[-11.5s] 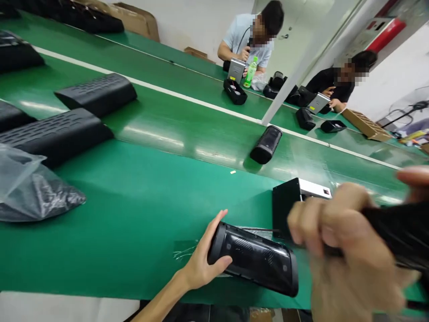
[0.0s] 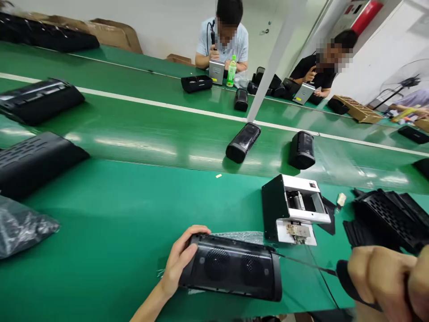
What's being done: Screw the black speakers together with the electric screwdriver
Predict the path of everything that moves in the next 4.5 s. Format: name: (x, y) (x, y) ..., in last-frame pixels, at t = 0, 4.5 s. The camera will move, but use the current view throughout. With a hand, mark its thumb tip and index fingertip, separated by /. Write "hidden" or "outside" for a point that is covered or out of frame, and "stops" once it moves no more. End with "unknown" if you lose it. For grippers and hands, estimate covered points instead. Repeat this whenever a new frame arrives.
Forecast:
black oval speaker: (230, 267) (221, 261)
left hand: (192, 245)/(204, 238) (188, 238)/(195, 237)
right hand: (394, 274)/(392, 267) (345, 261)/(374, 220)

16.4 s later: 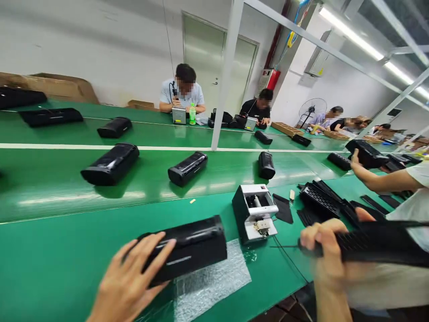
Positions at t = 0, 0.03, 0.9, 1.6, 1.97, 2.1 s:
black oval speaker: (182, 250) (191, 250) (211, 285) stops
left hand: (152, 270)/(162, 244) (162, 268)/(177, 243) (214, 316)/(223, 257) (218, 321)/(227, 259) stops

